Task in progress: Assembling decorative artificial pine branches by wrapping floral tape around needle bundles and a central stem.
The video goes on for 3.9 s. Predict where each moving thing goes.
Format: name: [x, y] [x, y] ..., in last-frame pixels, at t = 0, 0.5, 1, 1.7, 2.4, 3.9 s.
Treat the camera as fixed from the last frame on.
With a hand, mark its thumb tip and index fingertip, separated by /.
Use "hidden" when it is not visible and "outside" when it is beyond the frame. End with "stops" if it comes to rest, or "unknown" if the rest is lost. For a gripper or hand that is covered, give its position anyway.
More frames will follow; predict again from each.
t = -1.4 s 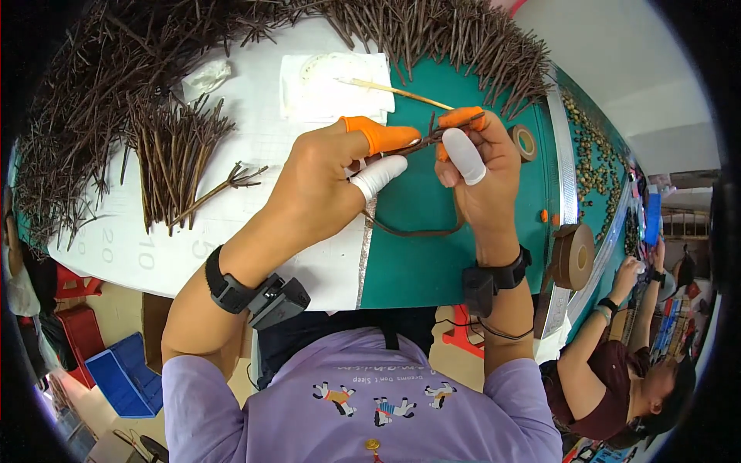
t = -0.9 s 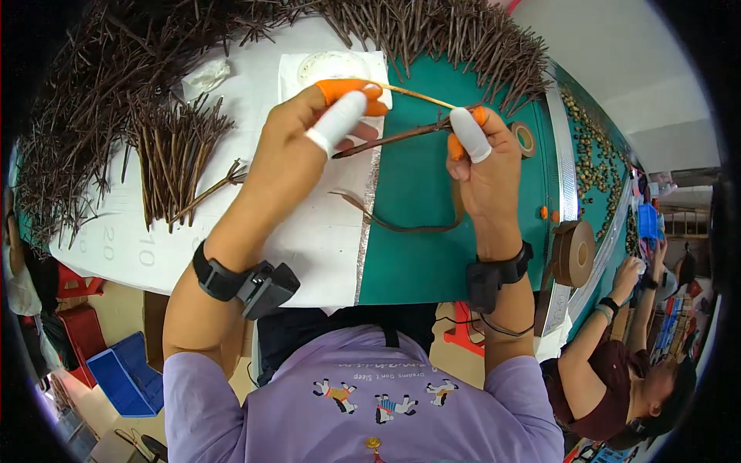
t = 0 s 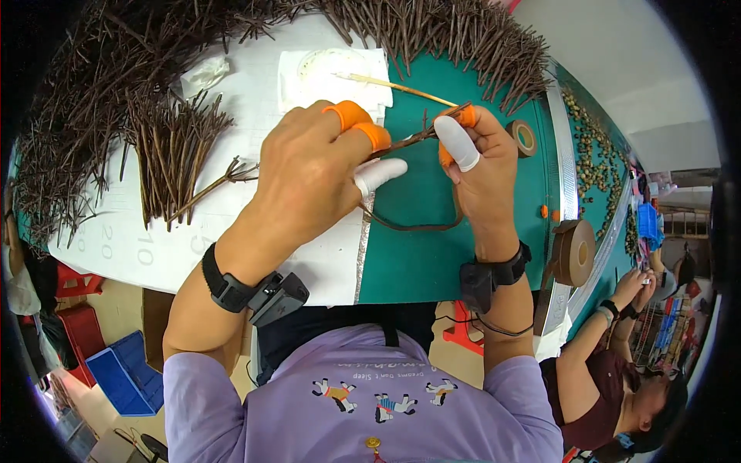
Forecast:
brown tape-wrapped branching stem: [410, 140] [413, 136] [397, 129] [422, 114] [428, 110] [133, 151]
left hand: [388, 164]/[391, 129] [383, 157]/[394, 134] [383, 147]/[386, 122] [322, 77]/[353, 91] [378, 129]/[371, 131] [144, 171]/[144, 157]
right hand: [440, 127]/[441, 116] [435, 126]/[439, 131] [451, 120]/[446, 113] [488, 105]/[476, 103] [501, 105]/[485, 95] [448, 120]/[437, 98]

